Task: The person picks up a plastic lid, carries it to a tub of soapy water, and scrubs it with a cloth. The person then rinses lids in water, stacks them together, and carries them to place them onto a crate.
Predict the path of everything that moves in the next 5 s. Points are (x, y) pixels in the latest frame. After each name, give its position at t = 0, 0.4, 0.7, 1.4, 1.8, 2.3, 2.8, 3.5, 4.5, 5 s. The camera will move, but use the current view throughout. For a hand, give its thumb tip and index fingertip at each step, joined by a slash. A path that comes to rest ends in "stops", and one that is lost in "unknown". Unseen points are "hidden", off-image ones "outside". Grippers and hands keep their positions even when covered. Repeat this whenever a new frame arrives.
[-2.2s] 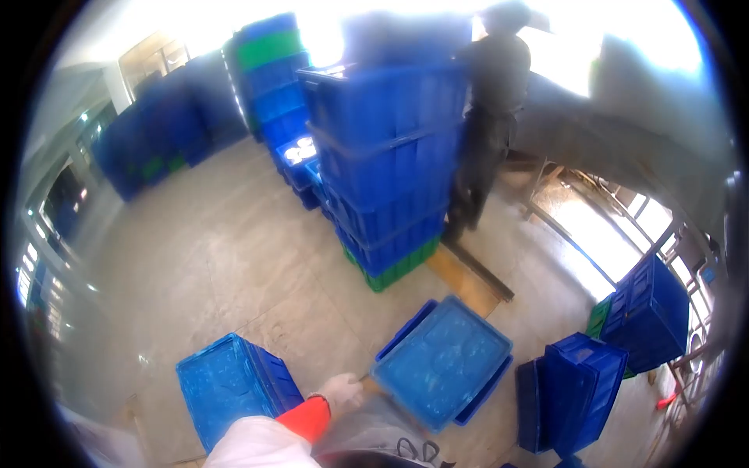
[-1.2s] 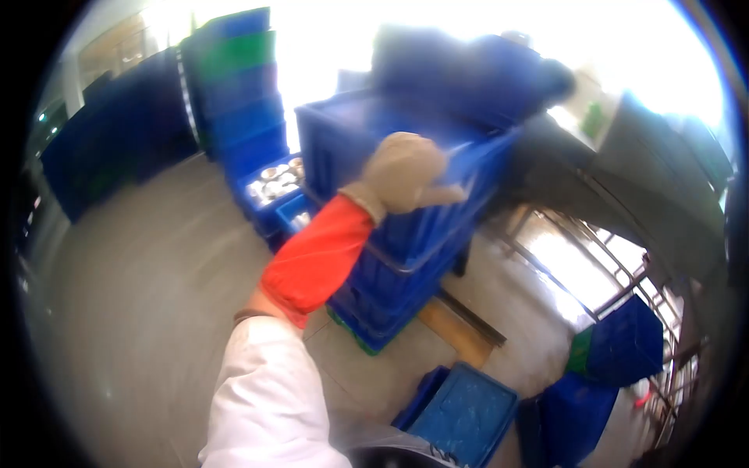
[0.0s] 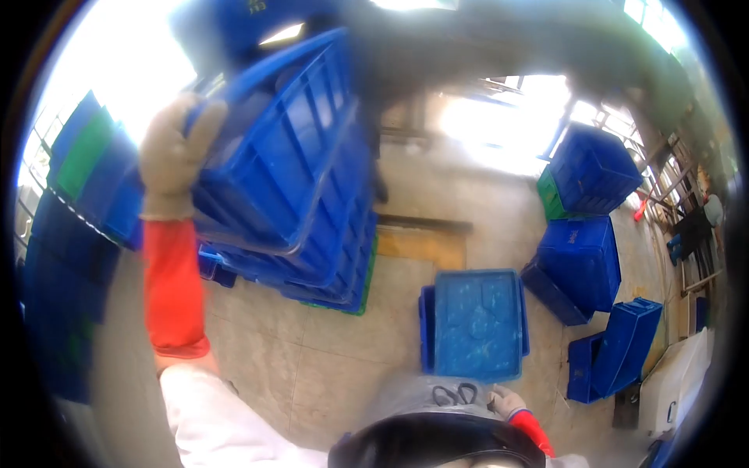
blue plastic lid: (267, 73) (259, 81) (256, 73) (206, 74) (470, 216) (485, 333) (479, 325) (490, 339) (634, 343) (668, 377)
left hand: (219, 107)/(207, 113) (221, 120)/(207, 113) (220, 132)/(211, 115) (405, 72)/(400, 66) (539, 314)/(535, 307) (521, 387)/(524, 372) (450, 346)/(435, 336) (456, 347)/(450, 347) (625, 324)/(622, 316) (678, 353)/(676, 350)
right hand: (488, 395)/(493, 387) (494, 396)/(497, 387) (514, 391)/(514, 386) (524, 300)/(501, 294) (553, 298)/(538, 295) (514, 367)/(517, 356) (525, 339)/(532, 324) (540, 349)/(531, 358) (671, 406)/(662, 400) unknown

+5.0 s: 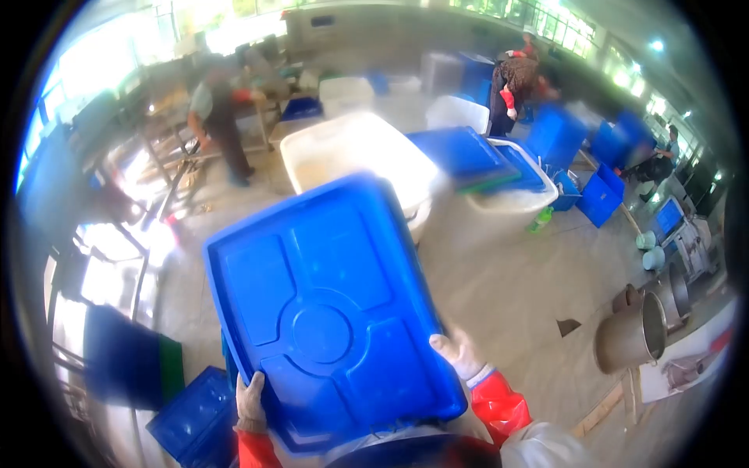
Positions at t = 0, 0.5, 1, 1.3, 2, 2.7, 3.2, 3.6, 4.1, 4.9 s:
blue plastic lid: (323, 322) (345, 242) (315, 172) (320, 195) (333, 162) (326, 171) (321, 179) (331, 191) (344, 168) (340, 188)
gray cleaning cloth: hidden hidden hidden hidden (446, 212) (448, 224) (449, 223) (459, 221) (446, 212) (406, 177)
left hand: (262, 374)/(261, 362) (289, 318)/(277, 303) (266, 143)/(271, 139) (274, 162)/(280, 157) (321, 169)/(320, 162) (317, 186)/(298, 188) (295, 189)/(275, 174) (304, 161)/(308, 157) (346, 140)/(348, 138) (317, 192)/(319, 204)
right hand: (436, 338)/(435, 307) (420, 233)/(413, 234) (352, 223)/(353, 233) (403, 171)/(414, 156) (446, 202)/(461, 197) (448, 213)/(455, 212) (450, 214)/(463, 201) (458, 212)/(469, 199) (446, 199)/(457, 188) (398, 174)/(397, 169)

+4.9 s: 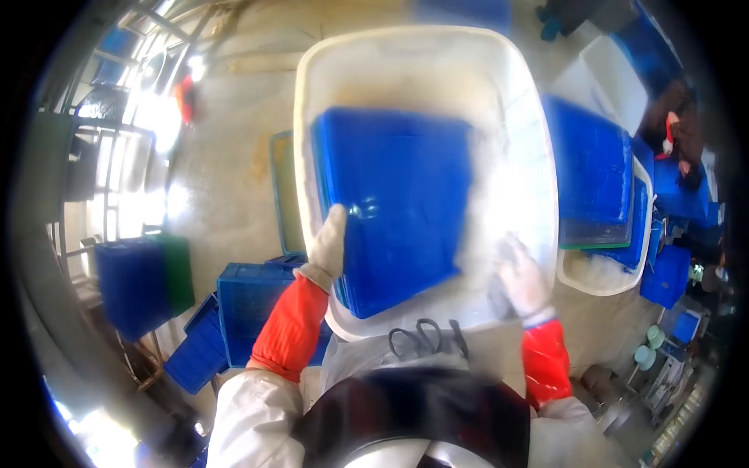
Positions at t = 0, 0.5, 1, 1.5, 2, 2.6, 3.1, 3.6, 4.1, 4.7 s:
blue plastic lid: (398, 205) (382, 189) (389, 204) (385, 214) (393, 192) (292, 276) (368, 257) (365, 224) (354, 235) (316, 249)
gray cleaning cloth: (506, 275) (460, 183) (357, 138) (342, 134) (450, 233) (334, 190) (451, 261) (488, 247) (447, 250) (337, 187)
left hand: (351, 216)/(354, 215) (349, 207)/(342, 190) (337, 189)/(346, 188) (335, 176)/(336, 177) (368, 198)/(366, 188) (242, 347)/(223, 314) (293, 388)/(247, 341) (278, 265)/(286, 242) (279, 256)/(300, 260) (267, 286)/(266, 274)
right hand: (499, 261)/(506, 232) (447, 199)/(454, 193) (347, 127)/(347, 113) (337, 154)/(343, 150) (441, 243)/(441, 231) (307, 172)/(299, 156) (462, 273)/(460, 254) (479, 268)/(476, 256) (441, 245)/(446, 237) (324, 136)/(319, 116)

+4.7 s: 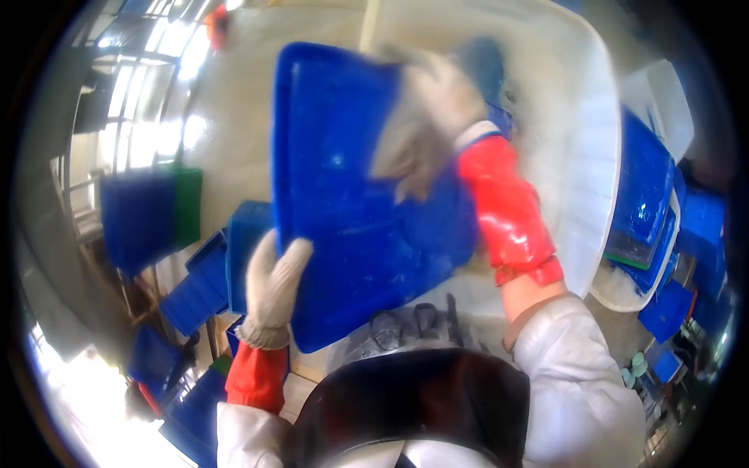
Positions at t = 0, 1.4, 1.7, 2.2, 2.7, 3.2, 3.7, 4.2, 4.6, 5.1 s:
blue plastic lid: (365, 201) (641, 195) stops
teal plastic lid: (480, 68) (480, 68) (444, 159) (469, 134) (443, 135) (437, 186) (365, 225) (351, 285) (456, 259) (391, 211)
gray cleaning cloth: (410, 135) (531, 261) (533, 272) (533, 273) (500, 169) (504, 224) (371, 141) (486, 246) (550, 285) (416, 213)
left hand: (305, 241)/(304, 225) (623, 115)/(637, 96) (395, 146)/(367, 94) (496, 32)/(517, 4) (438, 160)/(431, 163) (397, 163)/(387, 151) (298, 230)/(289, 204) (292, 446)/(196, 348) (199, 391)/(155, 272) (314, 256)/(339, 255)
right hand: (409, 71)/(402, 48) (526, 273)/(518, 275) (528, 287)/(535, 267) (535, 286)/(545, 263) (513, 182)/(497, 157) (479, 235)/(479, 230) (349, 114)/(337, 99) (495, 266)/(493, 250) (555, 280)/(553, 265) (422, 205)/(407, 179)

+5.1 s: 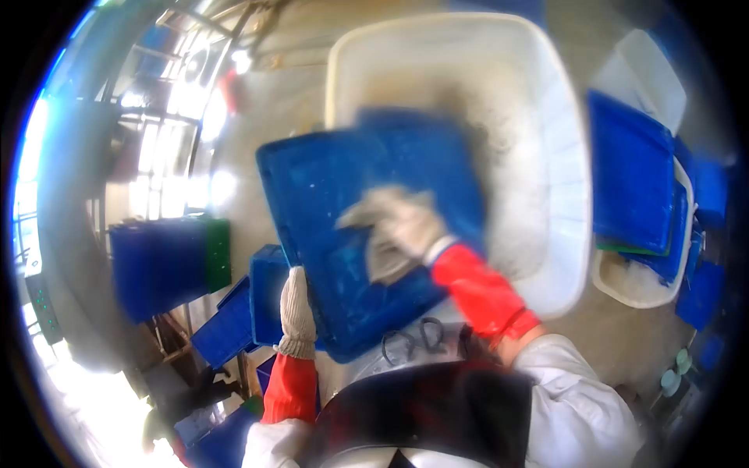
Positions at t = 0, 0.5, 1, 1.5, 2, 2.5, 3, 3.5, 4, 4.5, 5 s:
teal plastic lid: (369, 234) (398, 200) (320, 244) (633, 171) (629, 199) (630, 183) stops
blue plastic lid: (404, 117) (404, 117) (404, 117) (404, 117) (404, 117) (405, 201) (421, 218) (441, 225) (405, 182) (390, 191) (301, 242)
gray cleaning cloth: (384, 232) (373, 231) (468, 202) (527, 275) (541, 279) (537, 284) (530, 278) (516, 276) (424, 229) (421, 241) (369, 161)
left hand: (297, 269)/(319, 269) (325, 213)/(335, 215) (245, 295)/(245, 281) (603, 332)/(686, 270) (627, 172)/(654, 166) (384, 141)/(389, 107) (388, 132)/(383, 100) (408, 137)/(416, 97) (387, 247)/(380, 231) (354, 195)/(356, 193) (263, 301)/(255, 272)
right hand: (387, 224)/(372, 204) (344, 236)/(356, 225) (448, 229)/(451, 223) (520, 282)/(519, 279) (531, 286)/(529, 283) (535, 287)/(529, 286) (530, 275)/(520, 282) (517, 281)/(513, 269) (400, 237)/(394, 206) (400, 250)/(407, 243) (367, 151)/(369, 146)

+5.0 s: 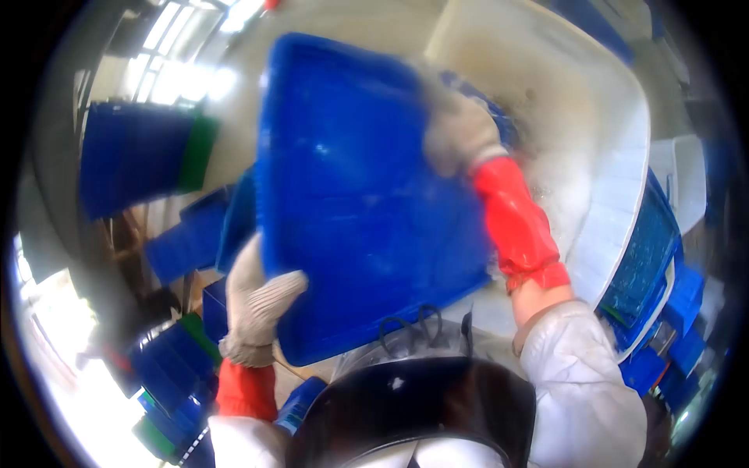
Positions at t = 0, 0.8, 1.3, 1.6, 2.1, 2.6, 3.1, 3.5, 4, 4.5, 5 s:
blue plastic lid: (369, 199) (518, 272) (430, 204) (468, 167) (398, 189) (615, 267) (650, 284) (640, 260) stops
blue plastic lid: (491, 111) (491, 111) (491, 111) (491, 111) (491, 111) (491, 111) (491, 111) (491, 111) (486, 188) (492, 190) (489, 184)
gray cleaning cloth: (442, 123) (548, 310) (476, 205) (478, 253) (467, 145) (513, 265) (547, 292) (555, 300) (538, 291) (469, 205) (463, 235)
left hand: (307, 279)/(287, 221) (388, 156)/(390, 91) (362, 208)/(382, 204) (417, 169)/(413, 164) (330, 219)/(329, 198) (526, 406)/(537, 259) (659, 278)/(666, 288) (631, 179)/(652, 165) (466, 94)/(460, 81) (419, 217)/(418, 222) (429, 191)/(423, 186)
right hand: (447, 112)/(448, 107) (547, 306)/(552, 290) (475, 206)/(474, 184) (454, 260)/(459, 257) (467, 111)/(468, 85) (513, 287)/(521, 266) (539, 303)/(536, 302) (559, 299)/(542, 298) (535, 309)/(548, 293) (462, 217)/(457, 193) (422, 233)/(421, 208)

